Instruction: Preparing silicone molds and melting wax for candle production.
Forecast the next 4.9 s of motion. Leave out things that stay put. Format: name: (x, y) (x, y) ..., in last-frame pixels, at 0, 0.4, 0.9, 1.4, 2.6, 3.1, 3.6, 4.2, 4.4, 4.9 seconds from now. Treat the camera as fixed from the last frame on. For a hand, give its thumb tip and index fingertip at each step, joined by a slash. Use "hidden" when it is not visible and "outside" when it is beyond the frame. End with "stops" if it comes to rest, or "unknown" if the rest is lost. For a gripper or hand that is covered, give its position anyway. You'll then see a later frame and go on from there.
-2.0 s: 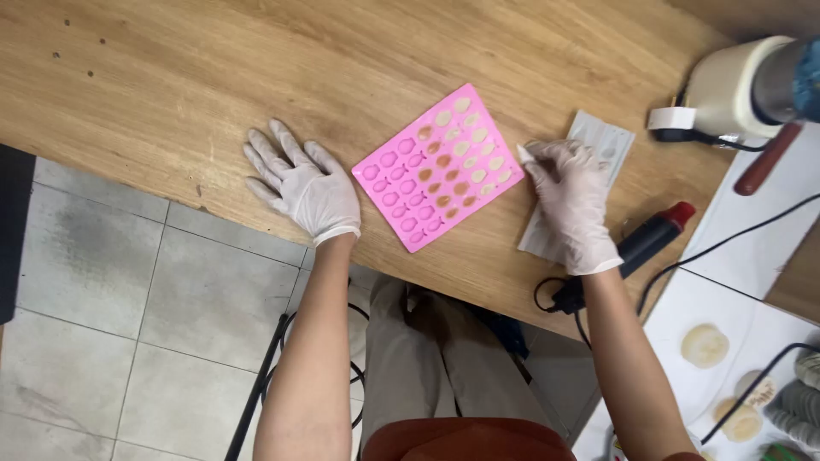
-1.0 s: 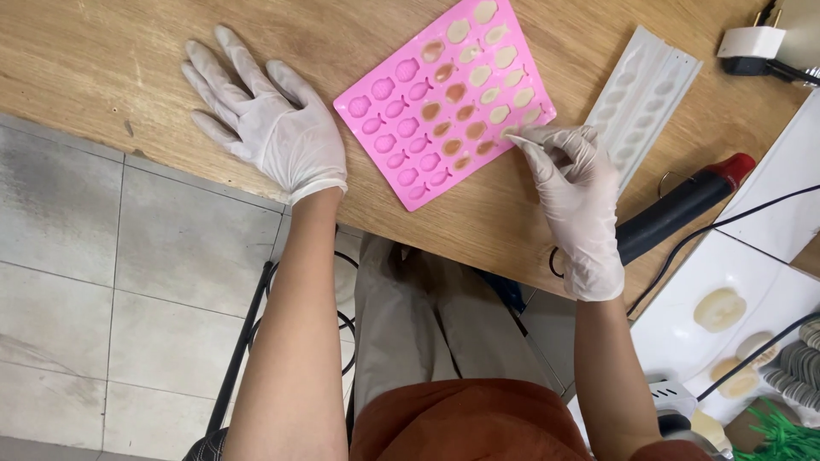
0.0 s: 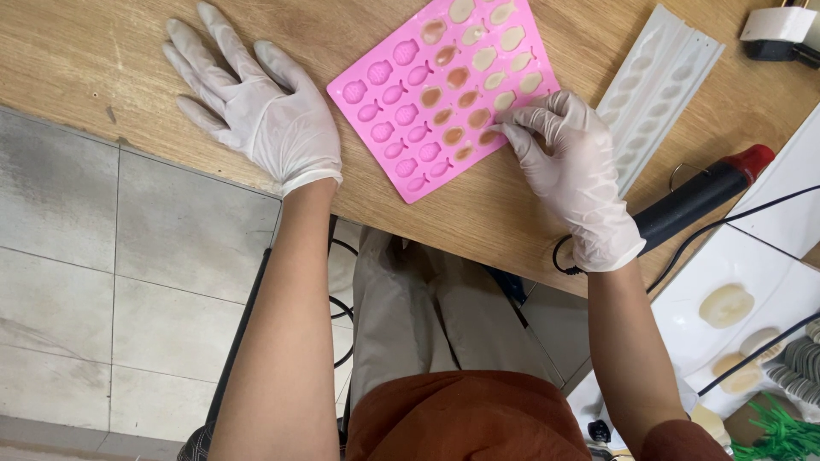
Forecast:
small pointed white paper piece: (496, 128) (490, 131) (494, 131) (483, 147) (482, 142) (480, 141) (467, 148) (487, 139) stops
left hand: (259, 46)/(199, 3) (260, 44)/(198, 2) (259, 46)/(201, 6) (259, 46)/(203, 7) (261, 48)/(208, 13) (263, 48)/(215, 17) (263, 50)/(213, 24) (266, 50)/(214, 29) (265, 50)/(213, 25) (268, 51)/(207, 26)
right hand: (501, 135)/(515, 117) (498, 138)/(507, 120) (502, 137)/(515, 125) (493, 150)/(513, 133) (487, 149)/(503, 132) (487, 148)/(498, 134) (476, 153)/(483, 137) (495, 142)/(502, 126) stops

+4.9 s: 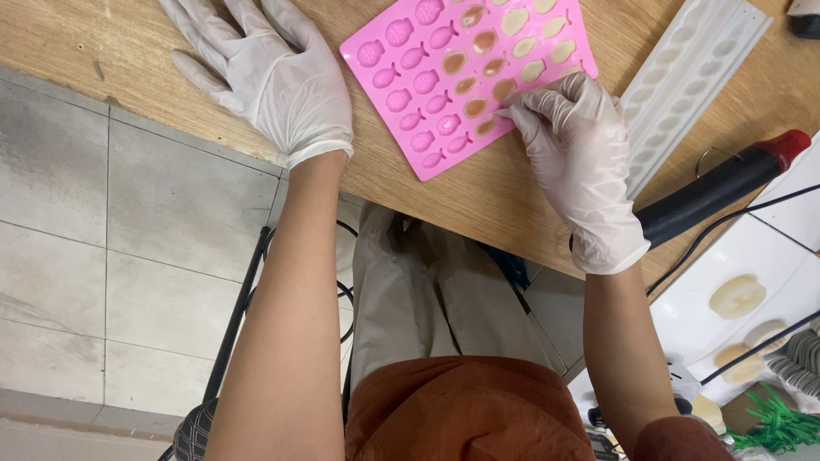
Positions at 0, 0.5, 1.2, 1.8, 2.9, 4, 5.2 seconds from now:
small pointed white paper piece: (502, 113) (498, 117) (494, 126) (503, 123) (502, 121) (488, 122) (468, 126)
left hand: (275, 1)/outside (279, 2)/outside (281, 0)/outside (283, 6)/outside stops
right hand: (512, 116)/(522, 103) (506, 118)/(519, 104) (502, 125)/(516, 112) (514, 121)/(530, 115) (517, 122)/(529, 114) (500, 126)/(511, 116) (479, 127)/(492, 116)

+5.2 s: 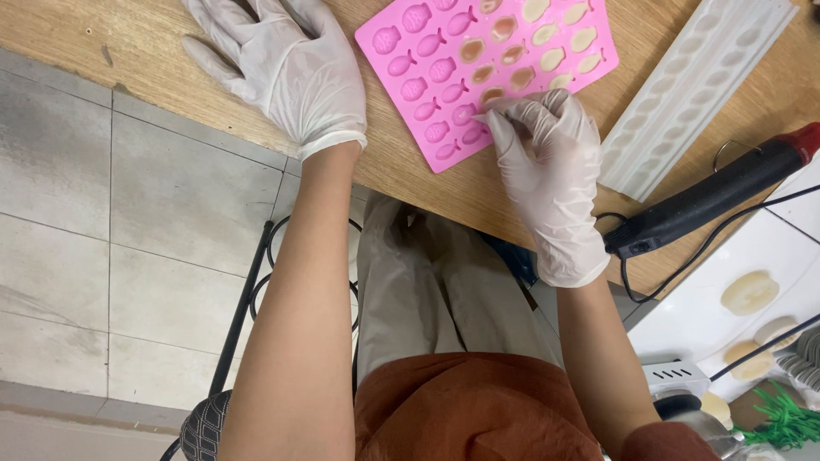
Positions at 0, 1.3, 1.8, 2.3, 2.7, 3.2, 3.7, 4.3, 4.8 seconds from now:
small pointed white paper piece: (479, 118) (539, 71) (487, 33) (483, 42) (481, 40) (482, 38) (473, 53) stops
right hand: (490, 119)/(504, 108) (548, 83)/(559, 62) (503, 37)/(504, 15) (500, 46)/(504, 30) (493, 43)/(497, 25) (489, 47)/(496, 31) (488, 63)/(488, 45) stops

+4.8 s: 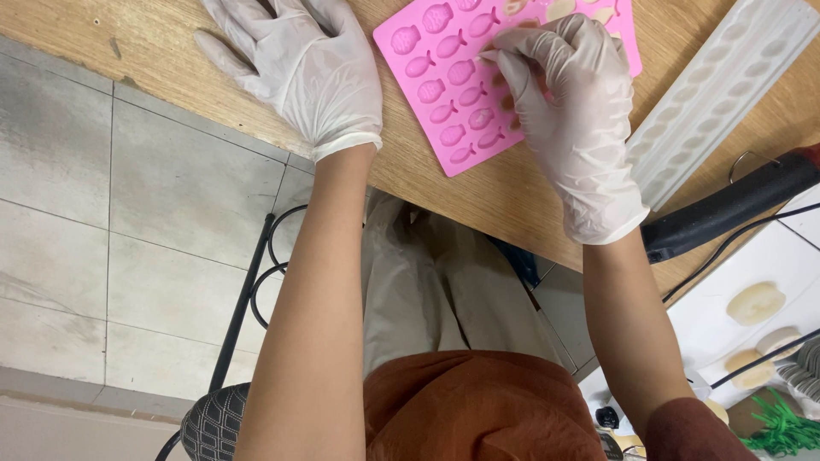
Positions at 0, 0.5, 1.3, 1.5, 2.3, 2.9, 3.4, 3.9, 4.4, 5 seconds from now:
small pointed white paper piece: (487, 55) (491, 65) (489, 63) (484, 68) (490, 64) (490, 60) (492, 68) (481, 77) (529, 28) (517, 34)
right hand: (502, 64)/(506, 48) (505, 72)/(499, 51) (499, 70)/(497, 44) (497, 77)/(495, 54) (503, 71)/(499, 46) (498, 75)/(502, 54) (508, 75)/(505, 58) (491, 89)/(496, 73) (547, 33)/(546, 14) (531, 38)/(533, 15)

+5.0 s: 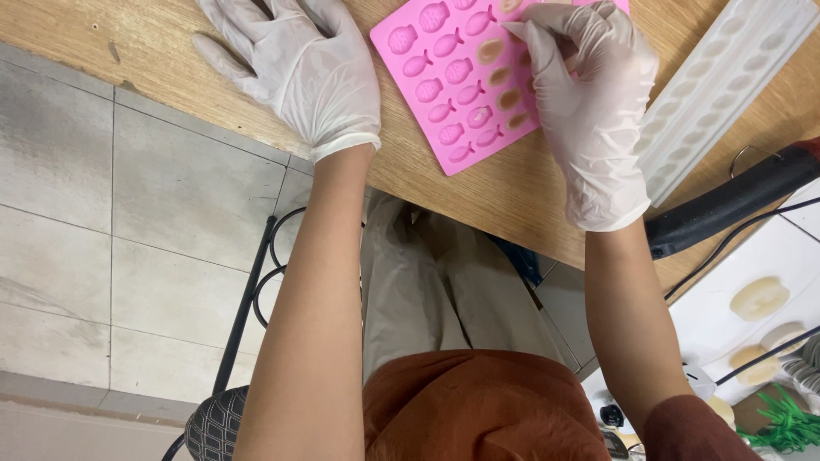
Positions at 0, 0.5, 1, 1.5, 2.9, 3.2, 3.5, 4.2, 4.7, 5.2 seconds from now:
small pointed white paper piece: (512, 27) (511, 34) (473, 68) (562, 53) (602, 94) (600, 100) (595, 106) (515, 146) (490, 133) (501, 132)
right hand: (528, 31)/(528, 8) (528, 36)/(529, 21) (489, 81)/(492, 65) (574, 82)/(576, 64) (607, 105)/(618, 99) (610, 112)/(620, 104) (603, 118)/(612, 109) (529, 154)/(533, 145) (498, 153)/(506, 137) (504, 146)/(518, 133)

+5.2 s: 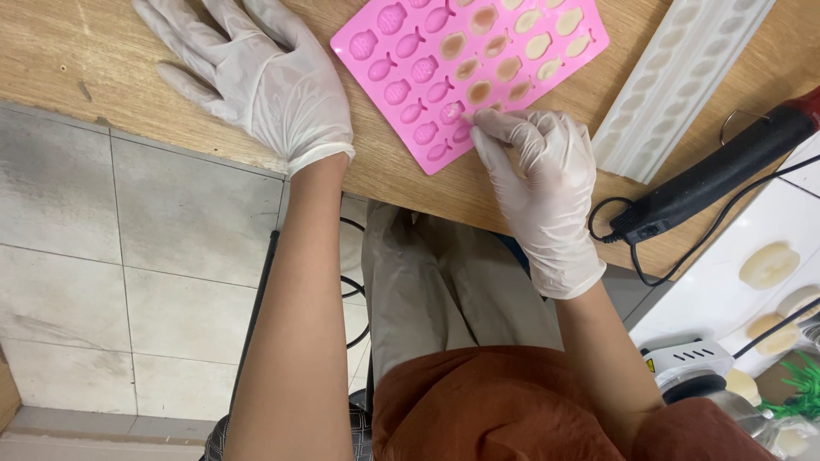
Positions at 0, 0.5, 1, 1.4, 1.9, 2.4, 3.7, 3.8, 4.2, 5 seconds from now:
small pointed white paper piece: (468, 120) (443, 125) (515, 84) (538, 76) (636, 98) (625, 40) (605, 163) (619, 181) (682, 247) (682, 247)
right hand: (474, 135)/(484, 120) (448, 134)/(460, 119) (525, 101)/(539, 82) (551, 86)/(565, 75) (649, 99)/(659, 95) (642, 42)/(647, 41) (614, 177)/(601, 170) (623, 188)/(610, 183) (747, 389)/(771, 390) (707, 325)/(701, 314)

